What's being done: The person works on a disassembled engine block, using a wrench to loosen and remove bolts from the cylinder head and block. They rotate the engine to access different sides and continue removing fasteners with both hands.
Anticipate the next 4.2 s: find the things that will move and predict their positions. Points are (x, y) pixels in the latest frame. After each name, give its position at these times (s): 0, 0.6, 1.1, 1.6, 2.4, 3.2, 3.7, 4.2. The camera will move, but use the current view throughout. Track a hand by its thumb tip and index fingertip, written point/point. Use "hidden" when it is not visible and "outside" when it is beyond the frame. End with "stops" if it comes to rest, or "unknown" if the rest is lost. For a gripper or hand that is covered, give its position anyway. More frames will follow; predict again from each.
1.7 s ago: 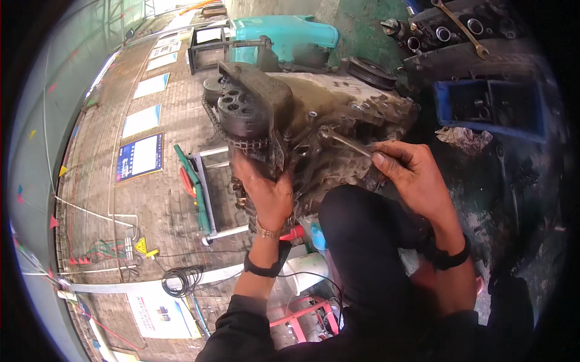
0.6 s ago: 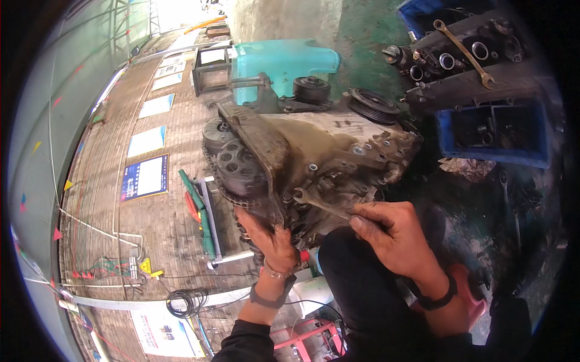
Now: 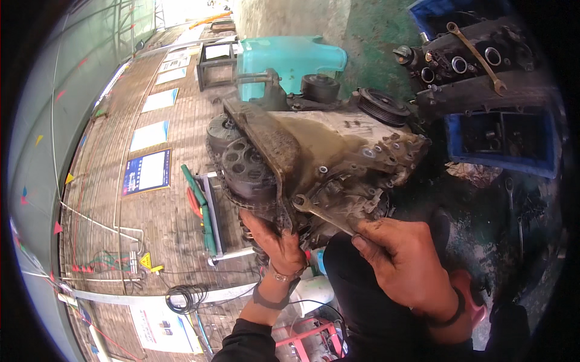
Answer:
silver open-end wrench: (335, 220) (342, 207) (345, 204) (348, 203) (345, 201) (338, 176) (373, 157) (349, 203)
engine block with timing chain: (310, 176) (299, 177) (296, 172) (294, 170) (297, 169) (300, 167) (302, 168) (304, 170)
left hand: (290, 232)/(245, 202) (310, 224)/(252, 194) (332, 219)/(255, 190) (332, 219)/(255, 191) (324, 222)/(253, 192) (325, 224)/(248, 201) (323, 222)/(251, 196) (322, 219)/(253, 194)
right hand: (361, 239)/(361, 230) (366, 227)/(363, 212) (360, 220)/(360, 209) (368, 219)/(364, 209) (360, 215)/(360, 204) (339, 155)/(341, 146) (379, 143)/(382, 140) (359, 217)/(364, 206)

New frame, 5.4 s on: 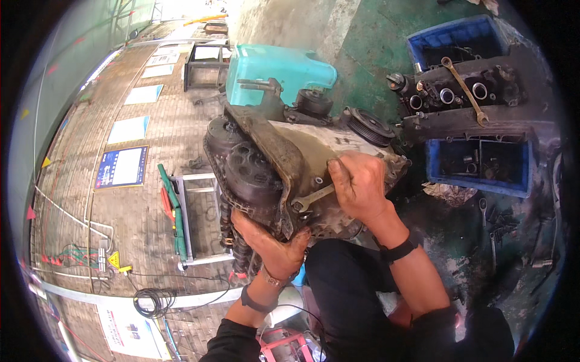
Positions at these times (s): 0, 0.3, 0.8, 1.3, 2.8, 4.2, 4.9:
silver open-end wrench: (324, 192) (351, 182) (328, 218) (325, 223) (326, 185) (325, 223) (321, 226)
engine block with timing chain: (295, 178) (295, 180) (302, 182) (300, 182) (305, 184) (299, 182) (301, 182)
left hand: (308, 233)/(238, 204) (309, 234)/(239, 204) (298, 231)/(233, 201) (291, 232)/(230, 204) (286, 236)/(225, 207) (291, 234)/(230, 204) (293, 234)/(230, 204)
right hand: (330, 167)/(336, 170) (359, 172)/(367, 182) (340, 230)/(344, 220) (340, 240)/(346, 220) (338, 192)/(342, 177) (340, 247)/(345, 218) (346, 255)/(340, 220)

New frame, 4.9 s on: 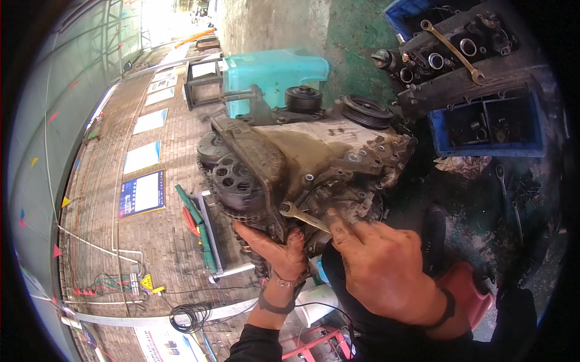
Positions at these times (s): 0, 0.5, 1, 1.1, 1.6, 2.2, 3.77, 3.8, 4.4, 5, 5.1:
silver open-end wrench: (317, 224) (310, 191) (329, 208) (325, 215) (324, 218) (317, 223) (309, 181) (308, 178) (335, 166) (342, 161) (339, 160)
engine block with timing chain: (297, 181) (296, 181) (297, 180) (296, 180) (296, 180) (296, 180) (287, 195) (285, 195) (271, 217) (266, 215) (265, 212)
left hand: (296, 235)/(234, 213) (295, 234)/(235, 212) (298, 236)/(234, 211) (298, 234)/(233, 212) (298, 233)/(235, 212) (296, 234)/(234, 210) (259, 241)/(240, 203) (255, 242)/(240, 203) (254, 220)/(249, 194) (264, 211)/(248, 189) (266, 210)/(250, 190)
right hand: (348, 251)/(337, 215) (331, 191)/(323, 172) (347, 223)/(343, 200) (342, 232)/(339, 205) (340, 236)/(341, 211) (341, 249)/(337, 221) (289, 202)/(298, 198) (290, 202)/(298, 197) (304, 185)/(311, 177) (312, 181)/(316, 168) (311, 181)/(316, 168)

